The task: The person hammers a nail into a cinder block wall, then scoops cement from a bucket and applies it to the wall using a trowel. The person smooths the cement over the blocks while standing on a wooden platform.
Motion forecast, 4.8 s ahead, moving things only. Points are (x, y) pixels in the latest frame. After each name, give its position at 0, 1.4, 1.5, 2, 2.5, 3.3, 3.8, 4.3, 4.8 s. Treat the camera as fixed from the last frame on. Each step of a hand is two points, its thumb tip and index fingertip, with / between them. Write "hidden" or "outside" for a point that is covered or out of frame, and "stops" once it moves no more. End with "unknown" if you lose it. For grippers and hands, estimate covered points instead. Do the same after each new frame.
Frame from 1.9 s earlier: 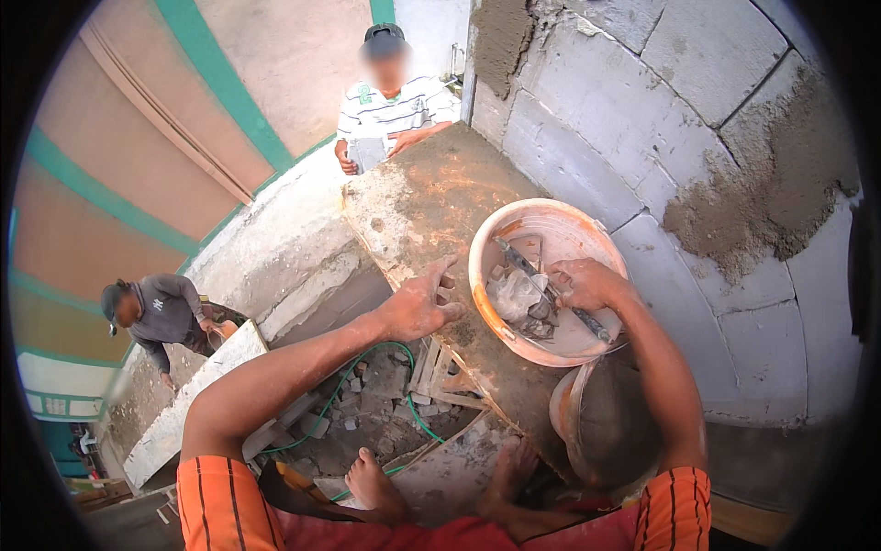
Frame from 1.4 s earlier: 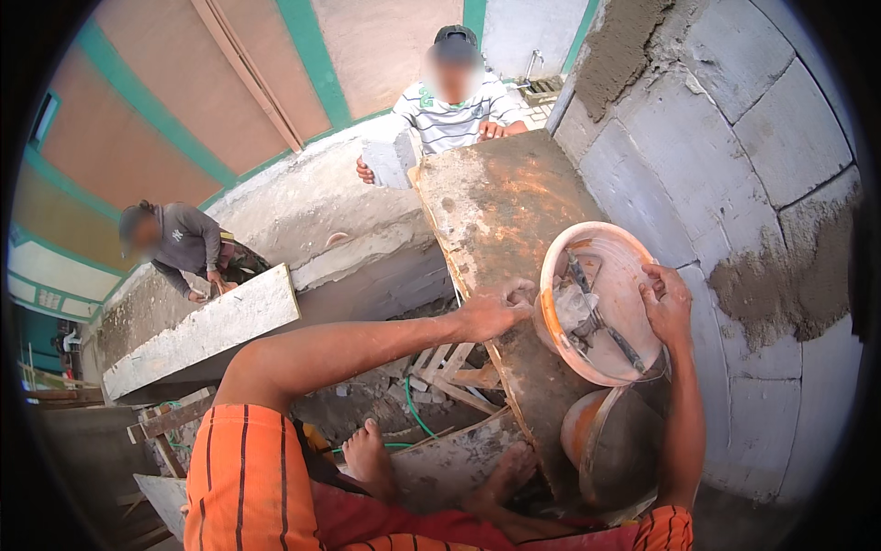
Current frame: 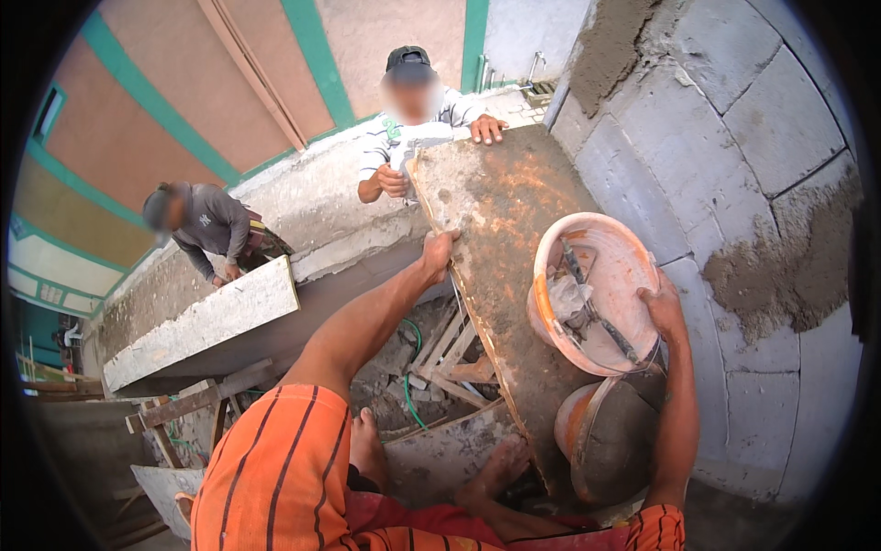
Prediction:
left hand: (458, 231)/(462, 231) (468, 237)/(467, 236) (463, 241)/(461, 237) (465, 245)/(462, 241) (465, 245)/(462, 241) (464, 246)/(459, 242) (465, 245)/(461, 240) (467, 249)/(454, 240) (440, 238)/(423, 212)

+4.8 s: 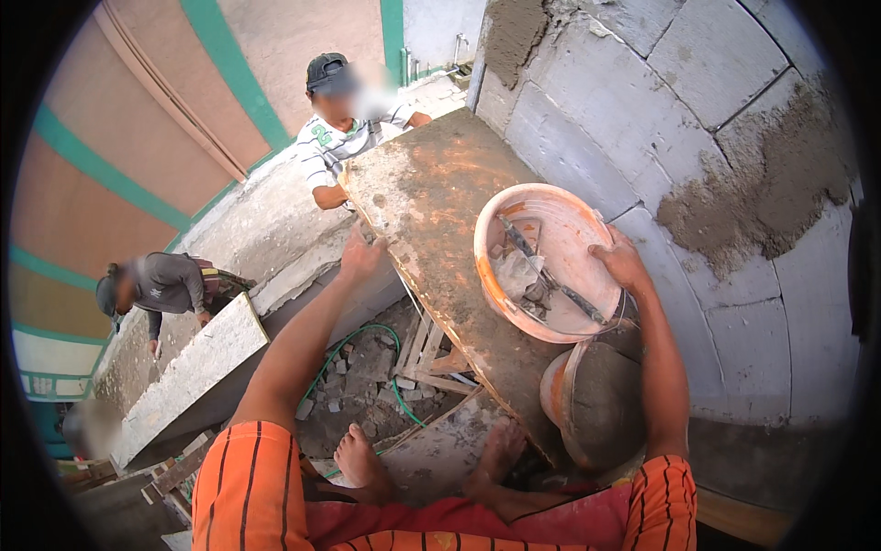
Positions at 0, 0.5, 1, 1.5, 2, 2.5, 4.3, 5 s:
left hand: (385, 241)/(363, 219) (368, 227)/(352, 205) (356, 225)/(349, 203) (375, 199)/(369, 176) (373, 202)/(366, 180) (385, 201)/(382, 176) (498, 212)/(497, 204) (486, 213)/(493, 206)
right hand: (592, 249)/(598, 228) (585, 248)/(598, 226) (599, 242)/(611, 216) (757, 79)/(766, 30) (761, 81)/(768, 34) (748, 35)/outside (751, 32)/(741, 11) unknown

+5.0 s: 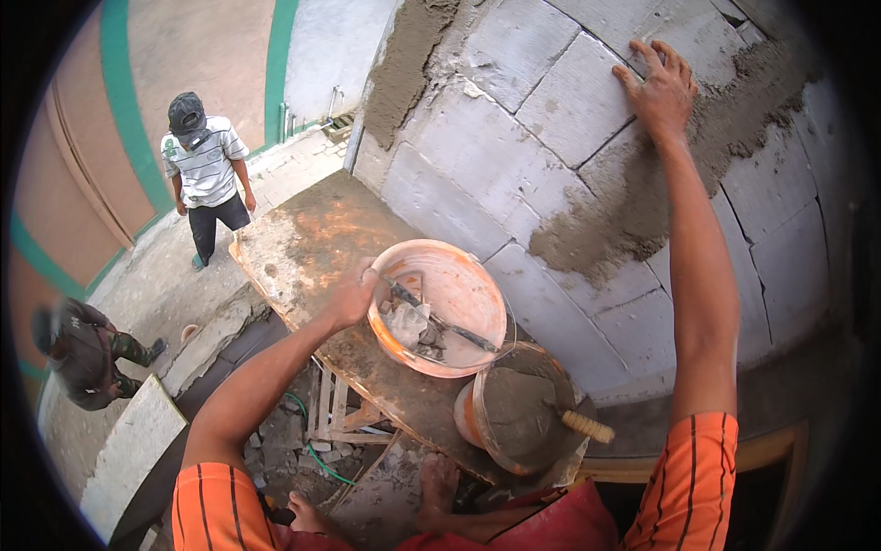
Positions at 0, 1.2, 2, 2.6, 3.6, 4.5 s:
left hand: (373, 270)/(378, 263) (360, 274)/(360, 274) (362, 274)/(359, 284) (279, 233)/(271, 215) (253, 282)/(248, 272) (247, 282)/(242, 268)
right hand: (622, 68)/(637, 43) (534, 410)/(541, 394) (498, 404)/(501, 381) (610, 223)/(620, 204) (623, 67)/(643, 26) (598, 63)/(612, 54)

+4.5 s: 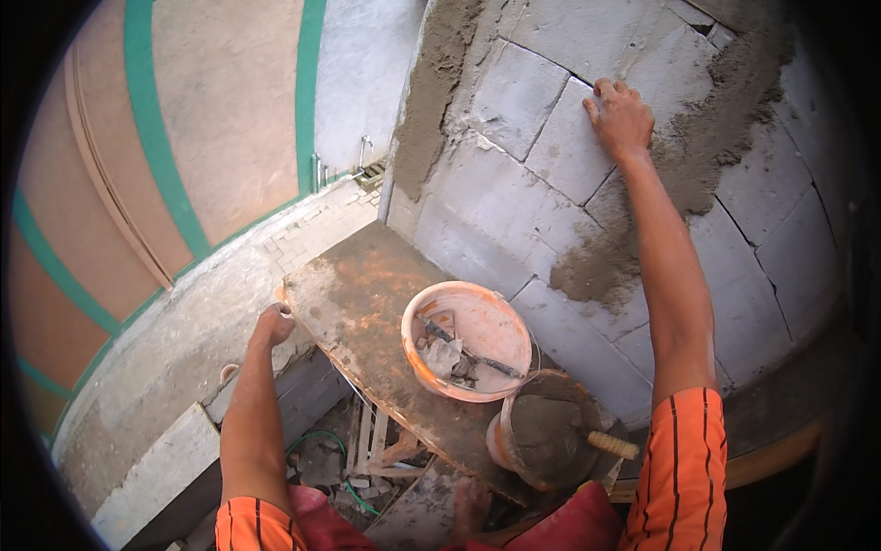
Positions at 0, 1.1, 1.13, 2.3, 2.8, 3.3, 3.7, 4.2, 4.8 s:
left hand: (292, 323)/(286, 311) (287, 328)/(280, 318) (287, 327)/(280, 317) (290, 325)/(282, 316) (294, 320)/(294, 310) (293, 321)/(290, 314) (285, 326)/(281, 314) (276, 328)/(273, 315) (271, 333)/(271, 321)
right hand: (589, 103)/(601, 92) (590, 105)/(599, 89) (590, 106)/(600, 90) (601, 117)/(602, 92) unknown

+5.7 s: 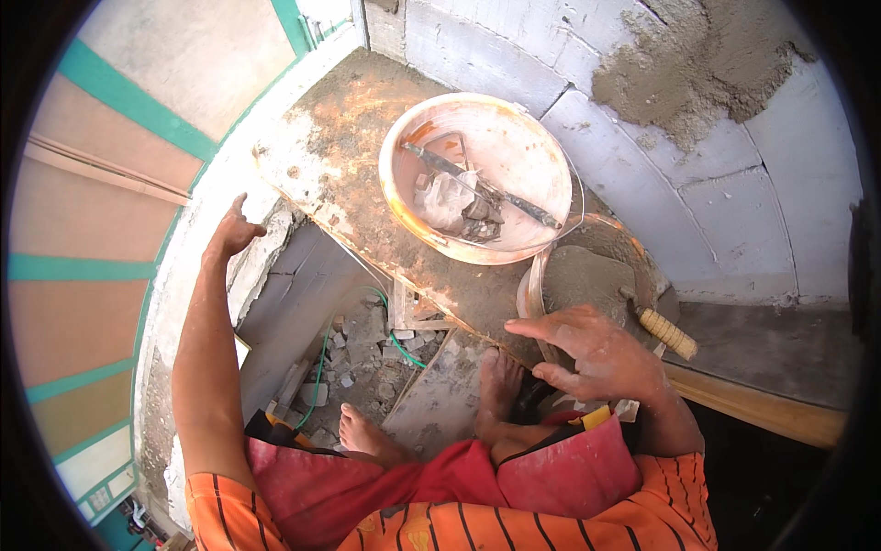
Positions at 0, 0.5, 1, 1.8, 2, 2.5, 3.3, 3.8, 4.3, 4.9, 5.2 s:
claw hammer: hidden hidden hidden hidden hidden hidden (528, 402) (537, 400) (495, 381) (472, 380) (467, 378)
left hand: (255, 231)/(242, 194) (262, 131)/(265, 109) (222, 96)/(230, 80) (282, 443)/(283, 439) (358, 412)/(342, 408) (352, 412)/(346, 412) (361, 414)/(349, 403) (350, 401)/(344, 410) (351, 406)/(352, 414) (349, 423)/(358, 423) (375, 418)/(379, 419)
right hand: (547, 363)/(520, 325) (603, 132)/(586, 93) (670, 199)/(663, 165) (495, 387)/(498, 376) (484, 366)/(495, 355) (494, 353)/(509, 350) (497, 353)/(505, 353) (505, 368)/(517, 369) (500, 413)/(510, 412) (484, 405)/(494, 400) (478, 403)/(485, 395)

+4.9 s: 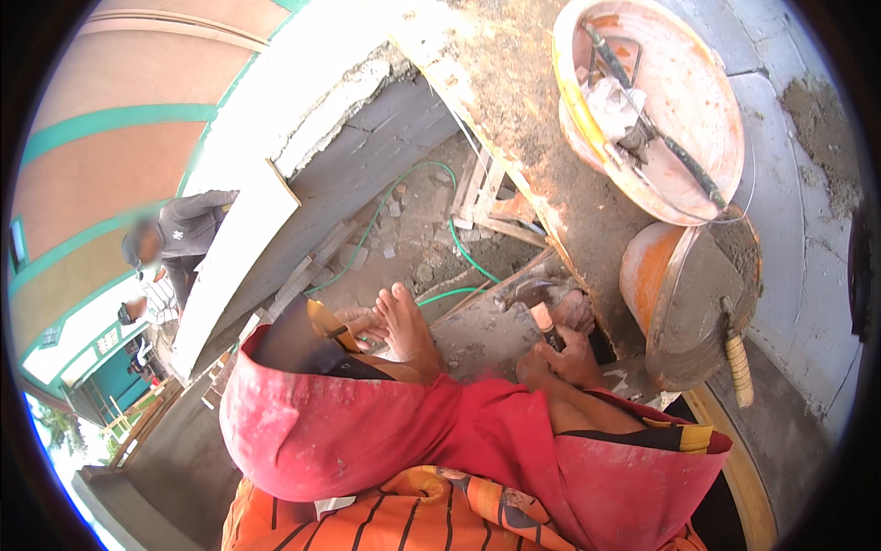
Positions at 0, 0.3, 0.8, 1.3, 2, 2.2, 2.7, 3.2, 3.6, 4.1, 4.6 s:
claw hammer: (541, 315) (537, 311) (561, 322) (554, 316) (546, 323) (533, 338) stops
small metal nail: hidden hidden hidden hidden hidden hidden hidden hidden (333, 68) (432, 111) (548, 184)
left hand: (389, 317)/(398, 318) (419, 316)/(421, 317) (402, 272)/(402, 274) (396, 239)/(397, 231) (424, 274)/(425, 270) (427, 272)/(428, 268) (428, 256)/(428, 255) (428, 259)/(431, 256) (427, 258)/(428, 256) (421, 181)/(424, 172) (491, 197)/(494, 184)
right hand: (541, 347)/(550, 343) (535, 342)/(543, 334) (559, 342)/(567, 326) (567, 346)/(575, 326) (573, 345)/(571, 325) (584, 373)/(570, 333) (384, 104)/(385, 92) (337, 91)/(349, 59) (334, 74)/(339, 58) (568, 193)/(568, 188) (570, 201)/(561, 193)

